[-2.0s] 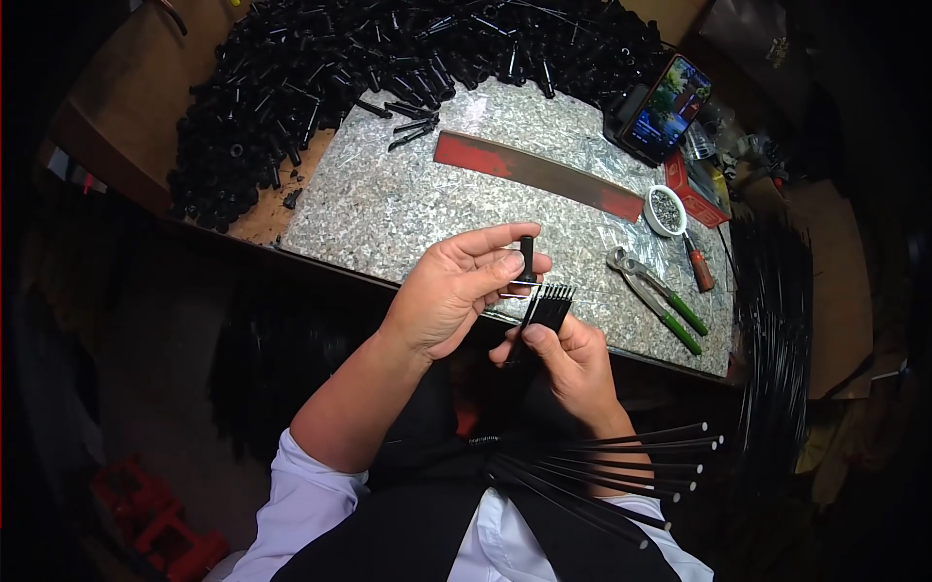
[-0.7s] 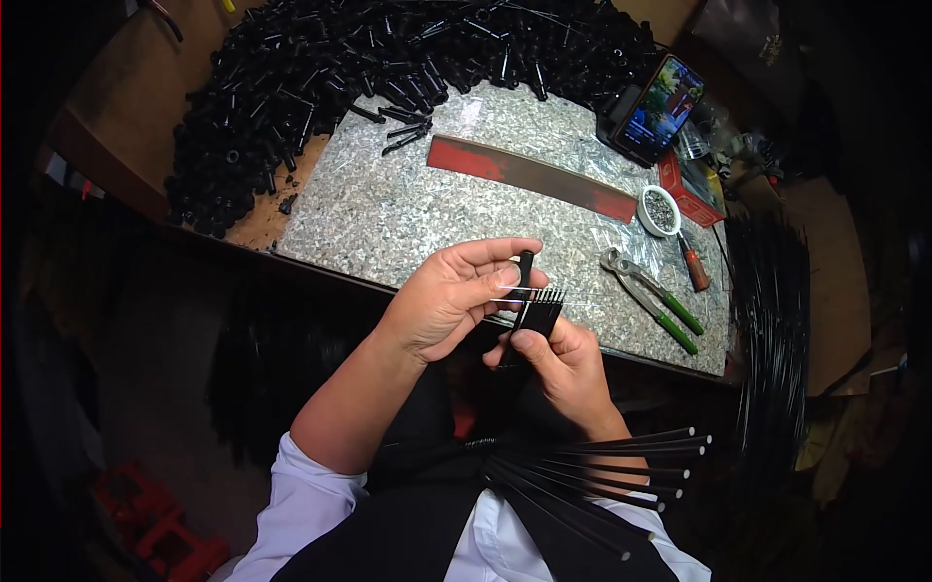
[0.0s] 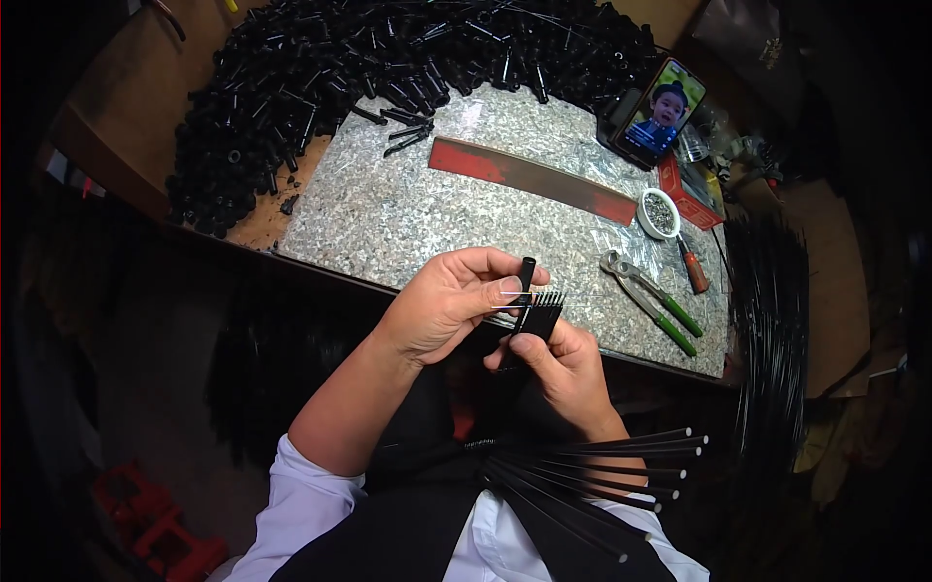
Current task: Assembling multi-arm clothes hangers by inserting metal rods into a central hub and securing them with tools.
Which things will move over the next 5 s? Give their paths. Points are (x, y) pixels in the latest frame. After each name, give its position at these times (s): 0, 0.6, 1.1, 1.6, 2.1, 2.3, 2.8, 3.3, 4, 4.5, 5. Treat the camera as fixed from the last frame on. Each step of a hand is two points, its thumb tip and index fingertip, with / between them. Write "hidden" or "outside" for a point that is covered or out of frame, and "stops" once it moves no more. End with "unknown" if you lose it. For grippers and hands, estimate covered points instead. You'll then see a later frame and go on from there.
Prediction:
black rod bundle with central hub: (530, 329) (523, 334) (520, 340) (518, 340) (521, 343) (519, 343) (519, 340) (516, 342) (512, 348) stops
left hand: (512, 284)/(533, 264) (507, 326)/(526, 286) (511, 320)/(521, 289) (504, 325)/(526, 298) (511, 322)/(523, 304) (508, 317)/(522, 309) (506, 311)/(529, 304) (499, 300)/(532, 298) (488, 297)/(528, 300) (487, 295)/(519, 289) (483, 292)/(518, 288)
right hand: (514, 336)/(502, 338) (510, 342)/(496, 337) (502, 351)/(496, 349) (501, 357)/(498, 342) (499, 355)/(503, 353) (502, 356)/(503, 349) (503, 351)/(505, 354) (503, 349)/(505, 360) (503, 342)/(512, 363) (503, 340)/(499, 358) (502, 337)/(500, 359)

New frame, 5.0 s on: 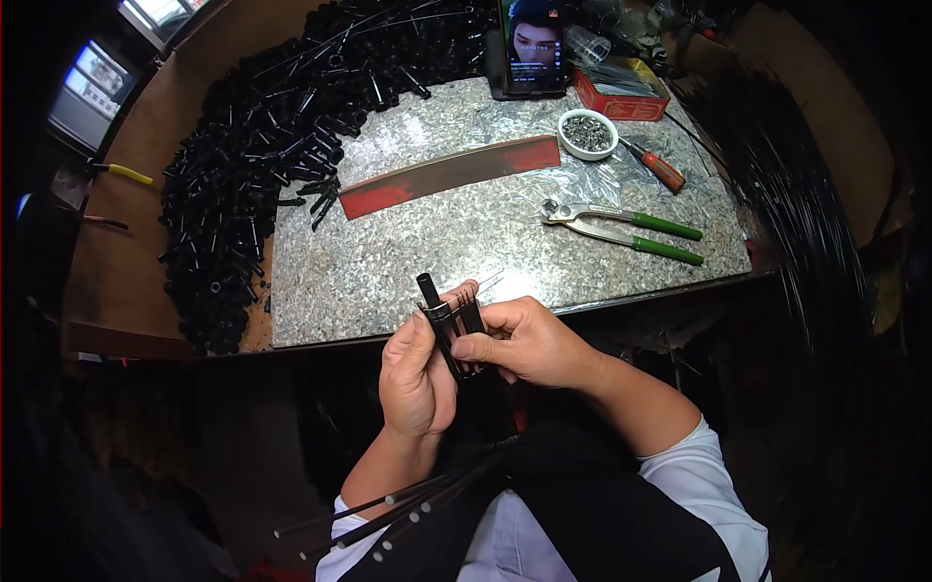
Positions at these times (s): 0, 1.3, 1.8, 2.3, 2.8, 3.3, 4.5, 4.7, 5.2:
black rod bundle with central hub: (465, 349) (464, 346) (471, 347) (483, 364) (469, 364) (467, 350) (481, 340) (481, 342) (474, 328)
black plastic sleeve cap: (415, 84) (415, 84) (415, 84) (415, 84) (415, 84) (416, 83) (426, 264) (418, 260) (406, 260)
left hand: (414, 313)/(454, 291) (415, 313)/(448, 290) (430, 318)/(469, 297) (444, 331)/(479, 309) (437, 327)/(486, 290) (433, 319)/(483, 293) (448, 301)/(492, 277) (452, 301)/(496, 286) (447, 302)/(498, 290)
right hand: (453, 344)/(471, 361) (452, 342)/(474, 359) (464, 349)/(467, 352) (484, 368)/(497, 385) (504, 207)/(511, 206) (440, 111)/(427, 102) (443, 220)/(444, 225) (443, 259)/(426, 230) (435, 256)/(421, 209)

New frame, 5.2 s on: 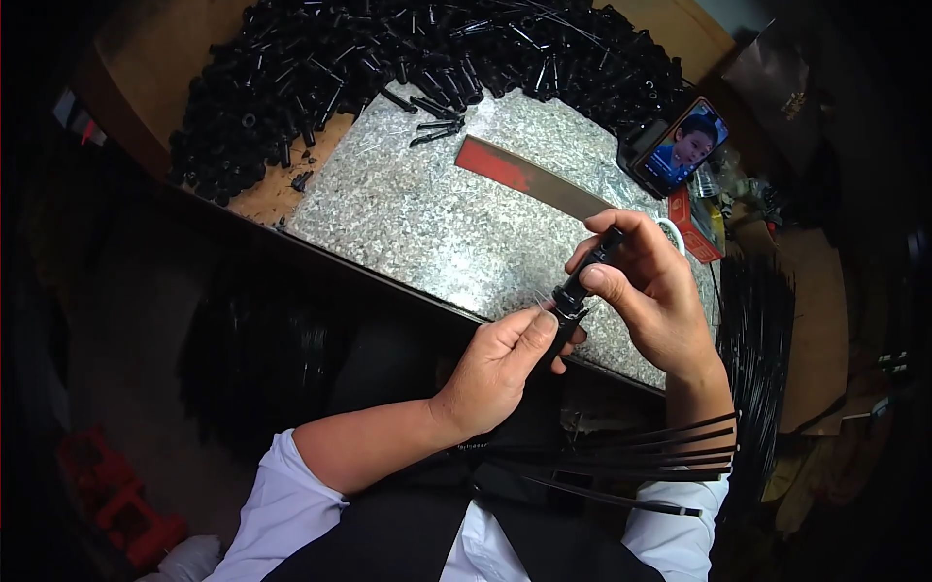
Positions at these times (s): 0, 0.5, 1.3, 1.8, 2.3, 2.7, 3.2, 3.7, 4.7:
black rod bundle with central hub: (550, 346) (556, 348) (545, 343) (534, 354) (537, 357) (524, 359) (512, 354) (500, 377) (511, 377)
black plastic sleeve cap: (590, 268) (591, 268) (590, 265) (589, 271) (590, 271) (577, 272) (557, 264) (533, 273) (547, 299)
left hand: (551, 313)/(581, 325) (557, 318)/(583, 327) (542, 304)/(572, 317) (537, 306)/(568, 325) (533, 306)/(564, 329) (522, 303)/(557, 324) (511, 301)/(548, 304) (489, 312)/(522, 295) (497, 329)/(545, 316)
right hand: (584, 274)/(589, 226) (578, 281)/(588, 236) (568, 276)/(581, 238) (548, 333)/(546, 298) (551, 329)/(550, 314) (539, 328)/(541, 300) (517, 331)/(532, 312) (508, 344)/(504, 363) (525, 359)/(505, 376)

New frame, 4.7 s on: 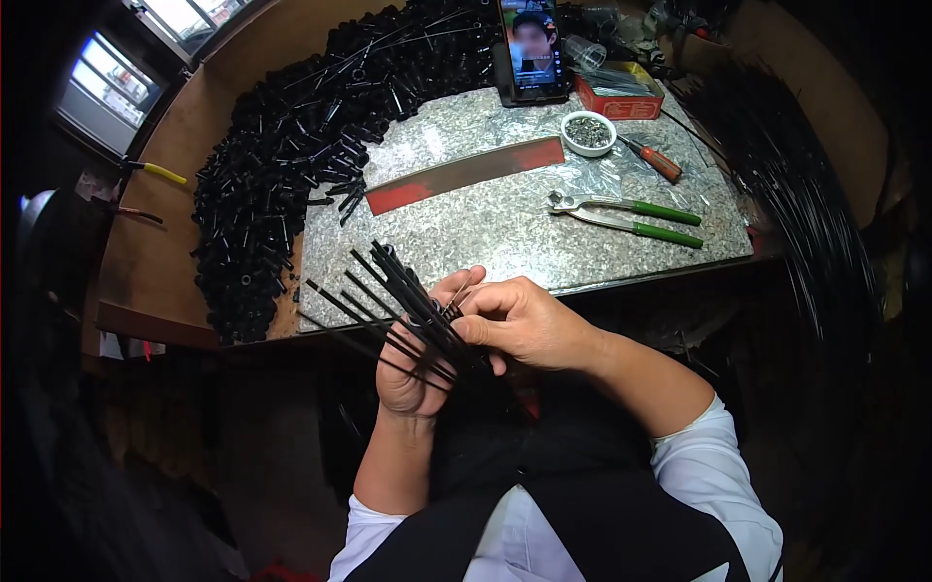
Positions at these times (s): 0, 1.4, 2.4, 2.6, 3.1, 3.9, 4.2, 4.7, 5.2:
black rod bundle with central hub: (454, 346) (415, 328) (368, 341) (369, 344) (369, 347) (354, 337) (358, 337) (361, 344) (356, 336)
black plastic sleeve cap: (402, 279) (362, 258) (324, 298) (325, 302) (335, 304) (326, 308) (331, 313) (336, 321) (323, 308)
left hand: (414, 317)/(456, 284) (366, 307)/(390, 266) (368, 326)/(344, 311) (367, 331)/(346, 308) (360, 337)/(354, 296) (376, 321)/(352, 302) (382, 325)/(359, 308) (387, 328)/(366, 319) (394, 323)/(368, 296)
right hand: (450, 327)/(457, 348) (418, 322)/(434, 320) (386, 340)/(405, 335) (387, 344)/(412, 341) (387, 342)/(412, 341) (388, 337)/(400, 344) (393, 338)/(403, 338) (396, 344)/(408, 340) (580, 257)/(590, 234)

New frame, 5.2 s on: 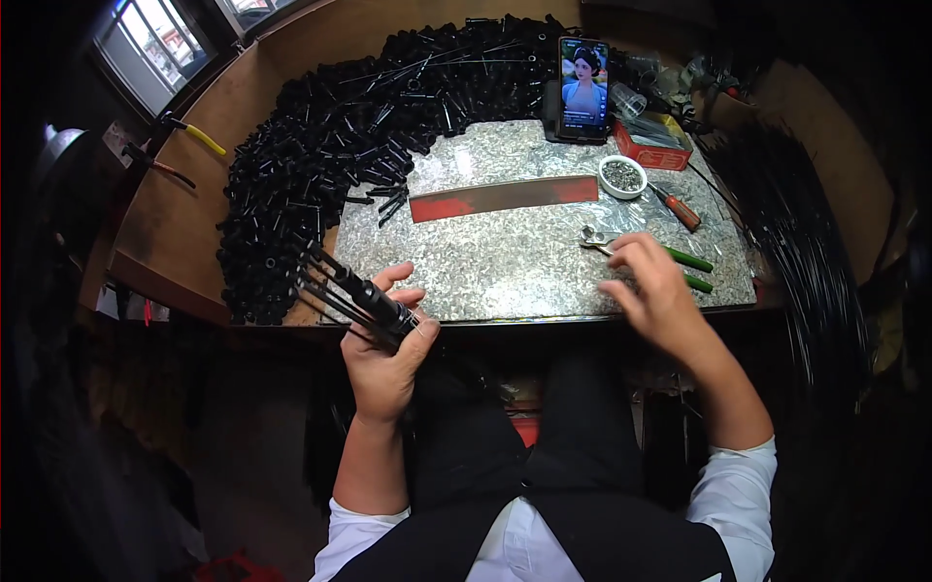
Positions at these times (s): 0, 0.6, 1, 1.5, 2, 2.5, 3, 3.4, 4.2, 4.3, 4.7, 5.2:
black rod bundle with central hub: (396, 329) (401, 340) (411, 340) (408, 341) (418, 334) (429, 341) (428, 338) (449, 334) (430, 327) (432, 331) (467, 334) (460, 330)
black plastic sleeve cap: (368, 297) (371, 315) (391, 320) (390, 319) (401, 311) (416, 321) (410, 317) (445, 314) (417, 304) (423, 307) (473, 311) (461, 303)
green-handled pincers: (645, 256) (622, 245) (537, 287) (537, 284) (532, 315) (528, 372) (535, 342) (548, 353) (549, 342) (549, 345) (562, 349) (556, 354)
left hand: (435, 323)/(415, 293) (439, 329)/(425, 329) (451, 327)/(433, 331) (458, 370)/(419, 302) (483, 345)/(445, 310) (467, 393)/(465, 328) (481, 375)/(452, 304) (479, 388)/(468, 302) (465, 371)/(456, 320) (473, 379)/(460, 331) (522, 382)/(475, 315) (510, 369)/(473, 308)
right hand: (607, 288)/(619, 268) (639, 267)/(654, 263) (576, 314)/(602, 304) (568, 280)/(574, 249) (562, 316)/(574, 290) (571, 415)/(559, 385) (570, 372)/(568, 320) (590, 394)/(559, 365) (587, 374)/(596, 348) (604, 365)/(603, 332) (614, 348)/(620, 319) (603, 376)/(602, 343)

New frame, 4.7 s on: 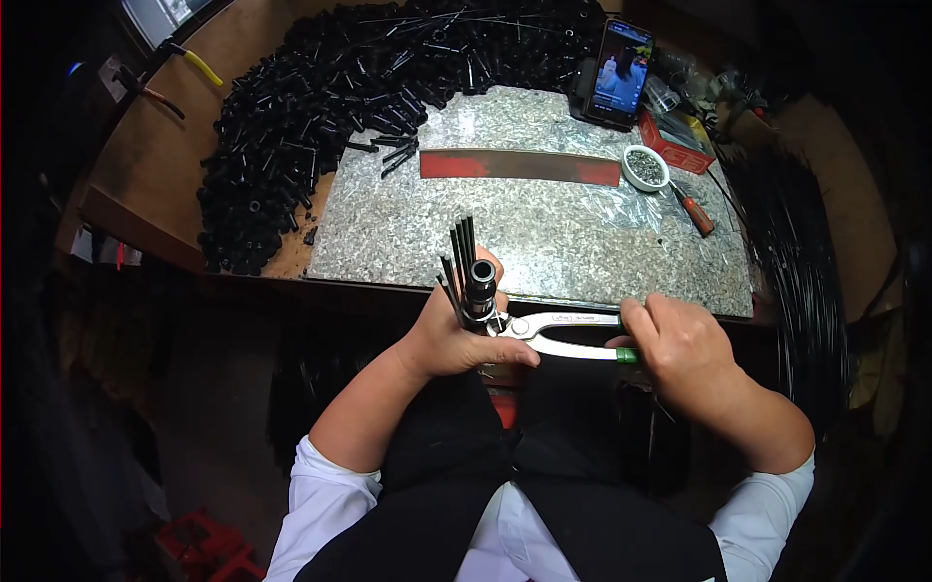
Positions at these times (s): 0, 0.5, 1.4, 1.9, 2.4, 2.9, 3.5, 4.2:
black rod bundle with central hub: (473, 308) (469, 303) (477, 284) (464, 298) (464, 301) (482, 297) (487, 301) (478, 299)
black plastic sleeve cap: (482, 284) (473, 274) (481, 248) (463, 269) (468, 271) (496, 270) (502, 271) (486, 271)
green-handled pincers: (572, 336) (562, 340) (610, 293) (575, 327) (570, 349) (580, 361) (575, 350) (563, 332)
left hand: (528, 367)/(484, 289) (521, 353)/(483, 281) (536, 322)/(495, 295) (504, 346)/(481, 303) (517, 354)/(509, 290) (522, 359)/(527, 302) (532, 354)/(532, 305) (536, 341)/(512, 307)
right hand: (624, 342)/(635, 313) (605, 369)/(610, 335) (656, 291)/(693, 291) (620, 365)/(643, 345) (607, 408)/(609, 336) (611, 421)/(616, 384) (605, 402)/(605, 354) (575, 368)/(582, 352)

